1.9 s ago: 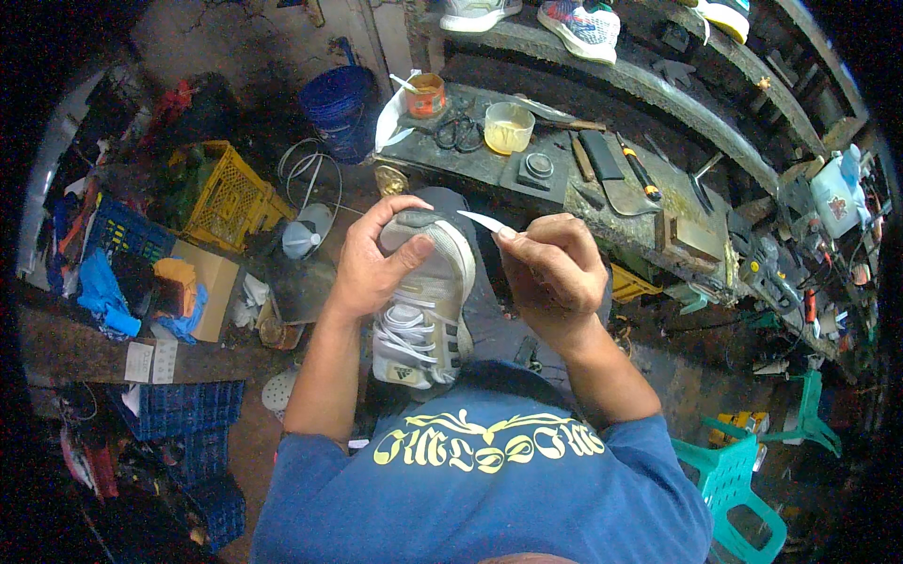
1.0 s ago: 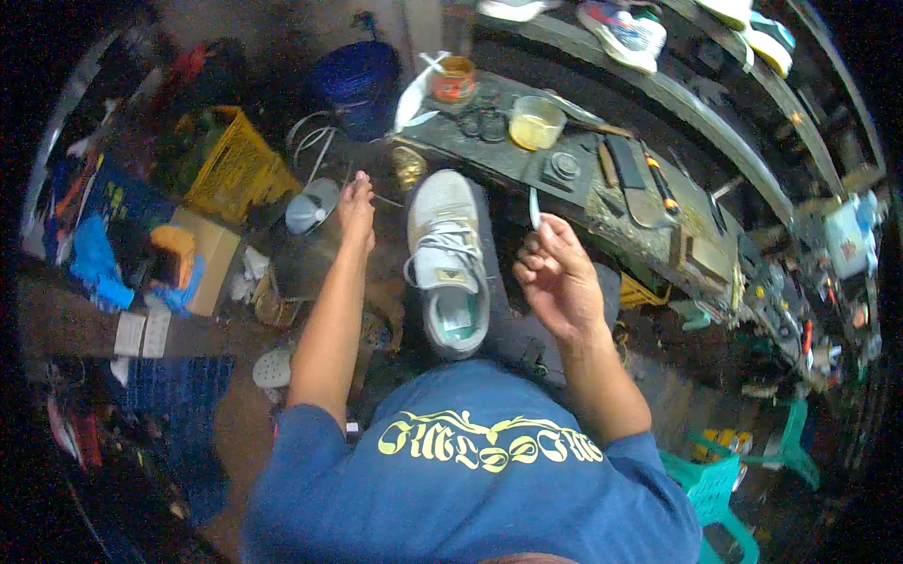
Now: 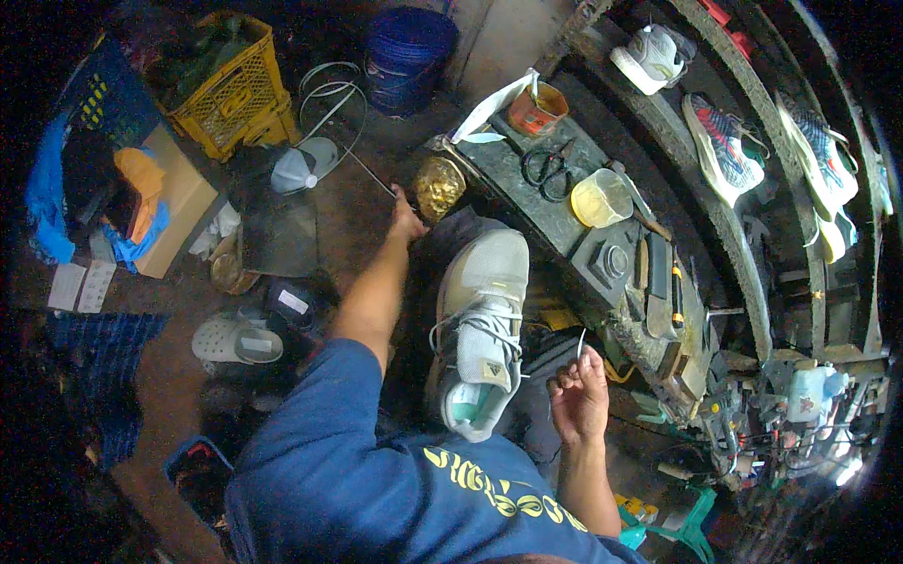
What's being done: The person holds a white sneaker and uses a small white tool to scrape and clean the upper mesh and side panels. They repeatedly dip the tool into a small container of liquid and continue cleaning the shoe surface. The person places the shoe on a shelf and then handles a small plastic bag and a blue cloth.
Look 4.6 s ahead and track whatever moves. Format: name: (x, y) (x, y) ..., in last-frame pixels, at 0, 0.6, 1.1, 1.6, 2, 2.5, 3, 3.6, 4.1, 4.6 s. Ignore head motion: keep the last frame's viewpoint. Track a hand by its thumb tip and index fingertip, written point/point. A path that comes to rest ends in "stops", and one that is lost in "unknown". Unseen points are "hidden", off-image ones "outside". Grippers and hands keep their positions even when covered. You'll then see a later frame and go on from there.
white-grey sneaker: (480, 333) (480, 333) (480, 333) (480, 333) (466, 348) (476, 389) (474, 375) (480, 372) (480, 371) (488, 371)
small white pointed tool: (581, 344) hidden hidden (565, 296) (595, 347) (593, 399) (580, 434) (543, 441) (531, 452) (512, 460)
crusty yellow plastic bag: (437, 189) (411, 219) (404, 208) (478, 208) stops
left hand: (392, 185)/(413, 198) (358, 216)/(368, 215) (362, 208)/(371, 206) (426, 204)/(428, 217) (518, 281)/(515, 240) (507, 359)/(499, 293) (494, 387)/(513, 333) (496, 402)/(530, 362) (505, 403)/(526, 356) (517, 396)/(532, 351)
right hand: (586, 358)/(582, 347) (472, 170)/(468, 157) (430, 214)/(427, 207) (581, 316)/(568, 300) (599, 362)/(602, 354) (598, 428)/(600, 398) (585, 455)/(571, 438) (550, 463)/(545, 460) (530, 479)/(530, 477) (512, 482)/(512, 474)

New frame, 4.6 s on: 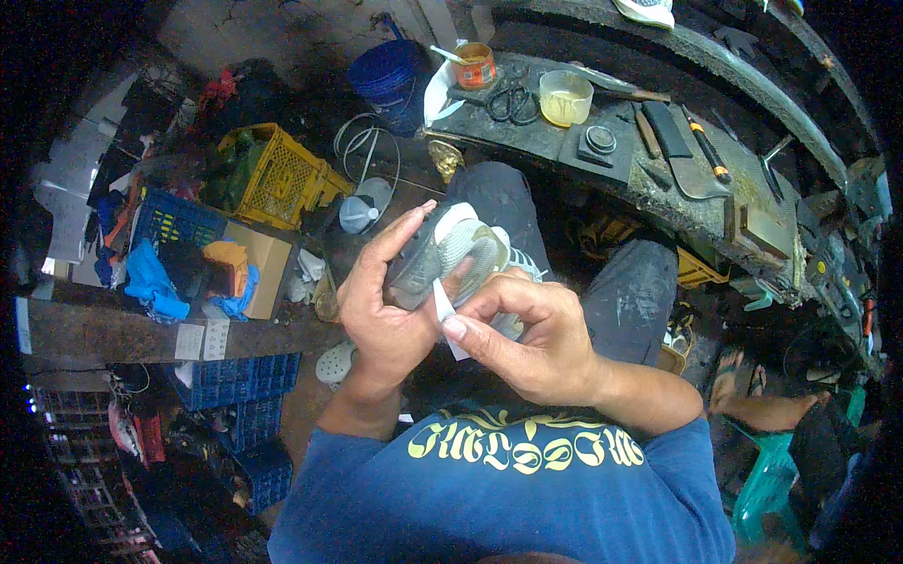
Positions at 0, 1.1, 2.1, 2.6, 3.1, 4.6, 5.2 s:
white-grey sneaker: (451, 259) (447, 259) (457, 307) (441, 287) (472, 215) hidden hidden
small white pointed tool: (446, 310) (451, 308) (494, 255) (542, 214) (549, 202) (659, 234) (639, 257)
left hand: (464, 265)/(419, 212) (460, 266)/(418, 212) (475, 321)/(458, 266) (435, 306)/(400, 243) (401, 203)/(390, 131) unknown
right hand: (450, 331)/(462, 330) (472, 329)/(470, 321) (519, 243)/(513, 252) (565, 238)/(552, 223) (500, 281)/(565, 189) (634, 267)/(663, 230) (640, 272)/(641, 265)

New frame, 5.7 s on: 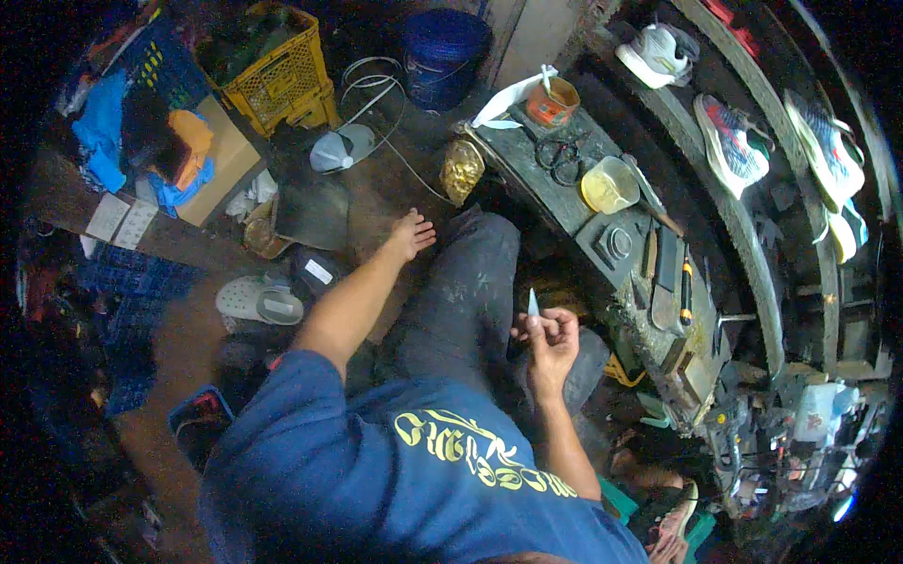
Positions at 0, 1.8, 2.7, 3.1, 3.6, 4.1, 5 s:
small white pointed tool: (533, 303) (513, 230) (528, 179) (545, 165) stops
crusty yellow plastic bag: (461, 171) (420, 179) (470, 173) stops
left hand: (413, 209)/(421, 218) (378, 214)/(383, 219) (518, 190)/(515, 193) (515, 173)/(499, 196) (504, 213)/(497, 231) (523, 235)/(519, 237) (526, 257)/(525, 256)
right hand: (532, 320)/(543, 312) (512, 244)/(508, 236) (509, 274)/(500, 271) (589, 292)/(584, 294) (689, 271)/(660, 237) (542, 275)/(534, 279) (541, 265)/(524, 260)

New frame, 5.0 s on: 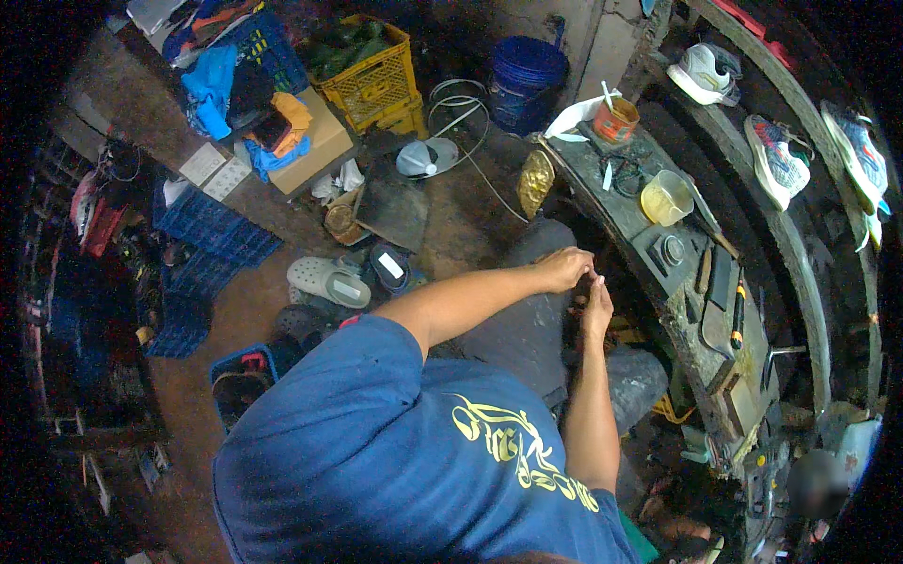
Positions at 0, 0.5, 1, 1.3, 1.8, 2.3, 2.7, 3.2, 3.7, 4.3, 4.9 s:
right hand: (600, 276)/(586, 272) (610, 281)/(581, 281) (607, 278)/(579, 280) (609, 280)/(578, 277) (621, 286)/(589, 276) (602, 275)/(575, 274) (611, 280)/(576, 273) (614, 280)/(577, 272) (625, 287)/(592, 272) (608, 276)/(581, 277) (625, 285)/(591, 275)

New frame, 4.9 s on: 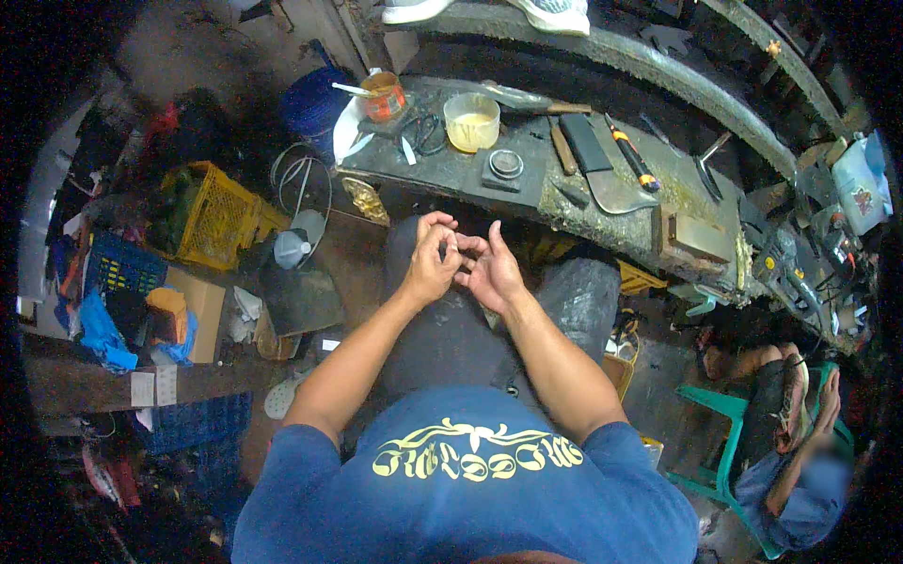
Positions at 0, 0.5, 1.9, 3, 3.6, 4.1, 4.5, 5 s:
clear plastic cup of yellow liquid: (471, 123) (471, 123) (471, 123) (471, 123) (471, 123) (471, 123) (472, 121) (419, 150)
left hand: (455, 246)/(453, 243) (461, 251)/(460, 238) (451, 253)/(444, 247) (458, 239)/(443, 225) (460, 239)/(446, 225) (460, 237)/(448, 226) (462, 237)/(449, 225) (446, 231)/(382, 187)
right hand: (500, 224)/(461, 242) (519, 220)/(474, 234) (507, 218)/(457, 236) (551, 166)/(547, 164) (526, 101)/(536, 86) (526, 115)/(538, 85) (482, 136)/(493, 87) (440, 175)/(446, 105)

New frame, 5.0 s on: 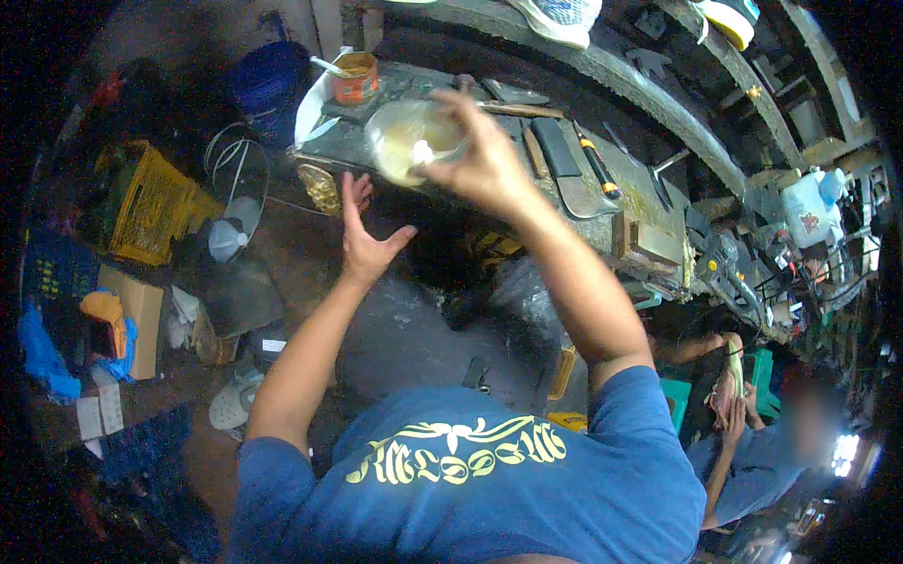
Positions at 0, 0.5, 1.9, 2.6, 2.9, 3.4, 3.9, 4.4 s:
clear plastic cup of yellow liquid: (413, 142) (368, 234) (448, 143) stops
black square pad with round tin on top: (482, 170) (482, 170) (515, 245) (431, 243) (426, 241) hidden hidden hidden
left hand: (413, 227)/(346, 177) (386, 257)/(352, 218) (358, 198)/(338, 189) (402, 230)/(417, 234) (403, 229)/(414, 231) (424, 248)/(418, 241) (414, 254)/(406, 240) (414, 262)/(414, 247)
right hand: (422, 170)/(438, 97) (489, 222)/(514, 138) (519, 293)/(547, 218) (442, 277)/(455, 219) (435, 275)/(450, 217) (440, 265)/(450, 249) (439, 267)/(450, 257) (434, 270)/(446, 265)

